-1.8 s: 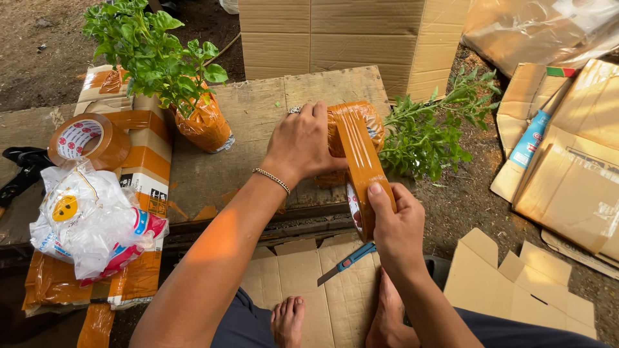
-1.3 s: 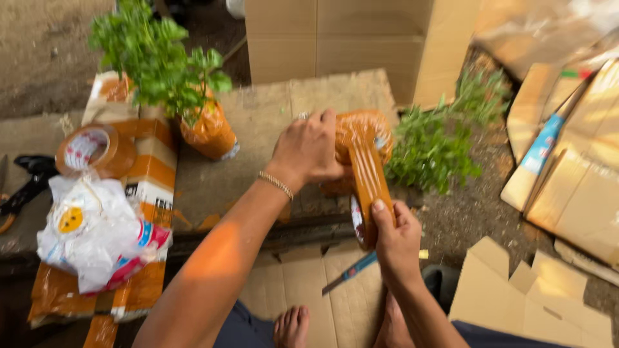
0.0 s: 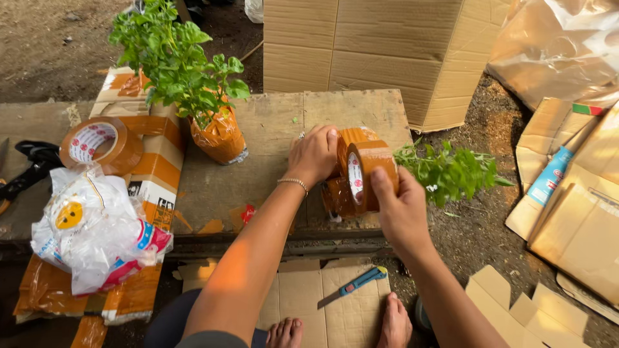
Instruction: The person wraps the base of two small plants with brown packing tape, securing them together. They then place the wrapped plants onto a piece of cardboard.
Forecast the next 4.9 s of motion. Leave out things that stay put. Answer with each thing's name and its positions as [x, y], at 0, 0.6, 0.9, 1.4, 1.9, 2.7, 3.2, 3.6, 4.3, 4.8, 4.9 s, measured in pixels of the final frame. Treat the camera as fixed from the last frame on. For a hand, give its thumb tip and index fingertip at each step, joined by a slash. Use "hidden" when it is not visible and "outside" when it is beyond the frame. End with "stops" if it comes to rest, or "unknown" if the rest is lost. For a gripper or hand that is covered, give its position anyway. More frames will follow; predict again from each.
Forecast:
brown packing tape roll: [368, 175] [370, 195] [371, 195] [373, 231] [369, 254] [370, 290] [360, 301] [351, 279] [353, 288] [366, 298] [367, 301]
pair of small plants taped together: [360, 166] [364, 169] [371, 170] [368, 170] [359, 181] [345, 197] [344, 201] [344, 190] stops
blue utility knife: [356, 284] [356, 284] [356, 284] [356, 284] [356, 284] [356, 284] [356, 284] [356, 284] [356, 284] [337, 296] [334, 298]
left hand: [332, 132]/[336, 135] [327, 180]/[338, 130] [344, 217]/[345, 133] [355, 218]/[348, 133] [377, 135]/[375, 105] [377, 160]/[354, 160] [374, 164]/[372, 169] [377, 134]/[363, 118] [396, 222]/[372, 162] [370, 278]/[358, 260] [370, 281]/[365, 262]
right hand: [379, 168]/[368, 171] [378, 175]/[365, 180] [379, 175]/[366, 183] [374, 209]/[368, 217] [375, 233]/[366, 247] [383, 264]/[368, 271] [378, 290]/[359, 294] [359, 267]/[351, 272] [366, 263]/[349, 274] [401, 281]/[373, 283] [406, 277]/[380, 276]

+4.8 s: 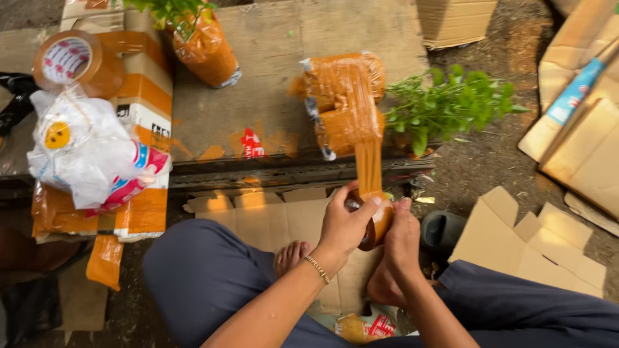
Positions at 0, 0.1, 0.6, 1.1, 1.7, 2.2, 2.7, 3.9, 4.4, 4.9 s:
brown packing tape roll: [371, 218] [372, 220] [377, 225] [380, 231] [389, 230] [395, 235] [391, 237] [386, 239] [387, 245] [360, 225]
blue utility knife: [338, 219] [337, 221] [330, 228] [454, 207] [418, 160] [407, 154] [418, 138] [236, 89] stops
left hand: [376, 198]/[363, 183] [376, 200]/[370, 184] [377, 200]/[368, 174] [375, 203]/[389, 194] [384, 207]/[395, 198] [389, 208]/[400, 200] [386, 208]/[395, 201] [387, 219]/[396, 215] [387, 226]/[397, 218] [360, 221]/[361, 205]
right hand: [407, 201]/[378, 207] [411, 199]/[386, 200] [368, 218]/[368, 206] [472, 217]/[474, 210] [450, 182]/[434, 156] [486, 171]/[444, 150] [460, 150]/[442, 133] [340, 138]/[333, 74] [365, 171]/[333, 93] [350, 169]/[326, 110]

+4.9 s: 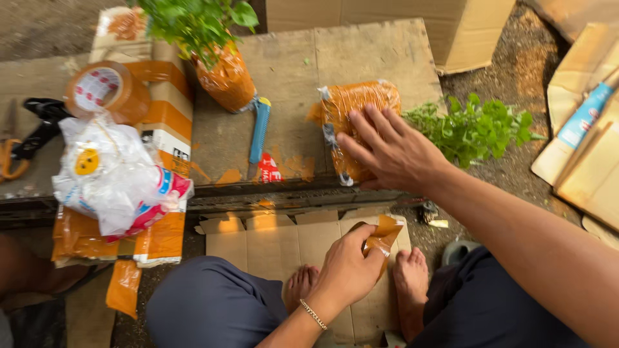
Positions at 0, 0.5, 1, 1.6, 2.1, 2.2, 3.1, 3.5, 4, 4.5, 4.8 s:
brown packing tape roll: [375, 249] [215, 138] [207, 145] [214, 141] stops
pair of small plants taped together: [362, 129] [362, 129] [362, 129] [365, 130] [356, 92] [348, 80] [304, 85] [304, 84] [307, 80] [319, 57] [289, 50]
left hand: [375, 246]/[376, 229] [245, 141]/[223, 90] [245, 121]/[230, 107] [368, 86]/[342, 100] [331, 78]/[318, 84] [327, 94]/[315, 77] [295, 126]/[259, 93] [289, 130]/[256, 96] [303, 113]/[264, 88] [302, 80]/[279, 51] [285, 46]/[246, 32]
right hand: [364, 193]/[341, 136] [349, 197]/[335, 156] [368, 203]/[379, 205] [371, 154]/[368, 170] [364, 121]/[398, 109] [359, 112]/[394, 79] [332, 113]/[352, 61] [337, 108]/[352, 59] [330, 108]/[328, 71] [332, 94]/[341, 52] [278, 74]/[313, 42]

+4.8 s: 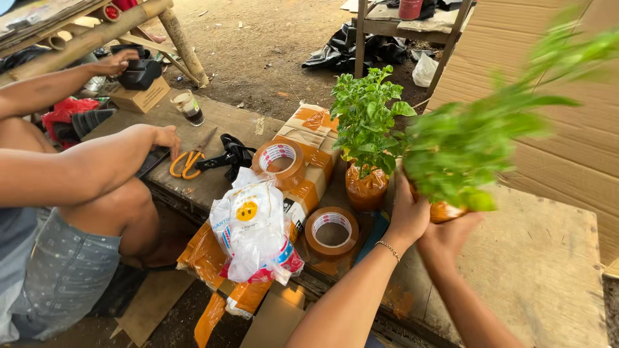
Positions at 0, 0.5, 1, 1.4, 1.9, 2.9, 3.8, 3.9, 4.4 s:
pair of small plants taped together: [440, 193] [424, 202] [422, 208] stops
large creased cardboard sheet: [537, 121] [537, 121] [537, 121] [537, 121] [537, 121] outside hidden hidden hidden
left hand: [433, 182]/[403, 157] [420, 203]/[426, 205] [574, 282]/[558, 293] [586, 282]/[581, 264] outside/[581, 266] [593, 303]/[579, 271] outside outside outside
right hand: [415, 201]/[462, 190] [413, 229]/[466, 204] [556, 280]/[551, 272] [570, 265]/[572, 259] outside/[606, 278] outside outside outside outside

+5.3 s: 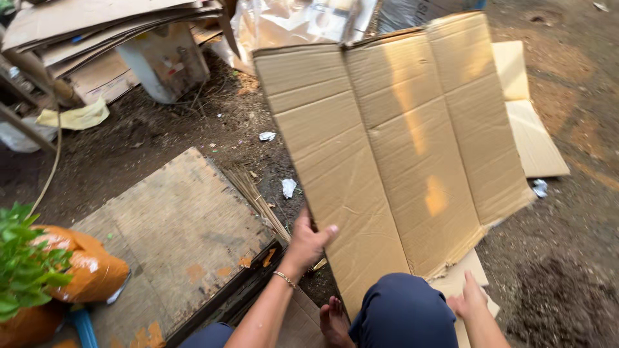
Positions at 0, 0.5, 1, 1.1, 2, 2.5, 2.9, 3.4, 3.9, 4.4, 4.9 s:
pair of small plants taped together: [82, 266] [82, 266] [82, 266] [82, 266] [82, 266] [80, 273] [80, 254] [153, 212] [255, 242] [248, 278] [246, 271]
large creased cardboard sheet: [397, 155] [470, 185] [352, 113] [334, 113] [271, 191] [280, 184] stops
left hand: [333, 223]/[327, 198] [402, 236]/[396, 183] [257, 192]/[260, 191] [244, 201]/[250, 208] [235, 277]/[202, 231] [229, 254]/[197, 227] [239, 266]/[198, 233] [237, 276]/[193, 238] [232, 275]/[193, 236] [206, 269]/[197, 245] [201, 278]/[188, 243]
right hand: [464, 253]/[467, 271] [408, 234]/[394, 241] [382, 209]/[368, 213] [377, 209]/[365, 214] [311, 240]/[305, 228] [78, 305]/[86, 248] [87, 272]/[103, 234] [171, 192]/[179, 164] [281, 210]/[266, 198] [267, 240]/[251, 228] [261, 230]/[257, 220]

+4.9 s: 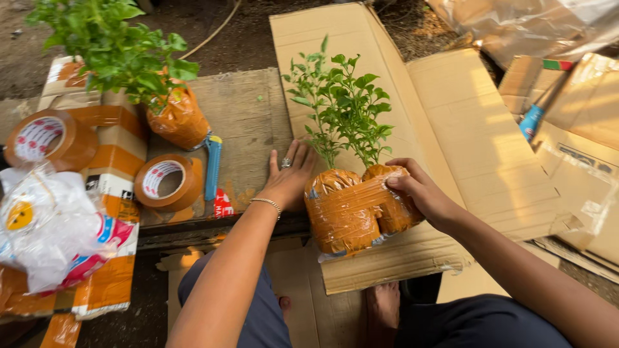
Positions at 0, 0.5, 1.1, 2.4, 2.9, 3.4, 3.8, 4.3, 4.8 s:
pair of small plants taped together: [362, 207] [358, 199] [327, 173] stops
large creased cardboard sheet: [416, 150] [416, 150] [416, 150] [397, 137] [394, 129] stops
left hand: [302, 184]/[309, 147] [310, 194]/[288, 146] [291, 164]/[287, 159] [273, 198]/[277, 202] [261, 175]/[262, 168] [316, 193]/[313, 163] [322, 192]/[324, 166] [466, 237]/[477, 209] [471, 221]/[472, 216]
right hand: [394, 178]/[388, 166] [403, 176]/[402, 164] [524, 198]/[518, 200] [444, 206]/[440, 219] [455, 220]/[454, 229] [439, 211]/[432, 208] [466, 222]/[451, 223] [495, 344]/outside [473, 328]/[472, 320]

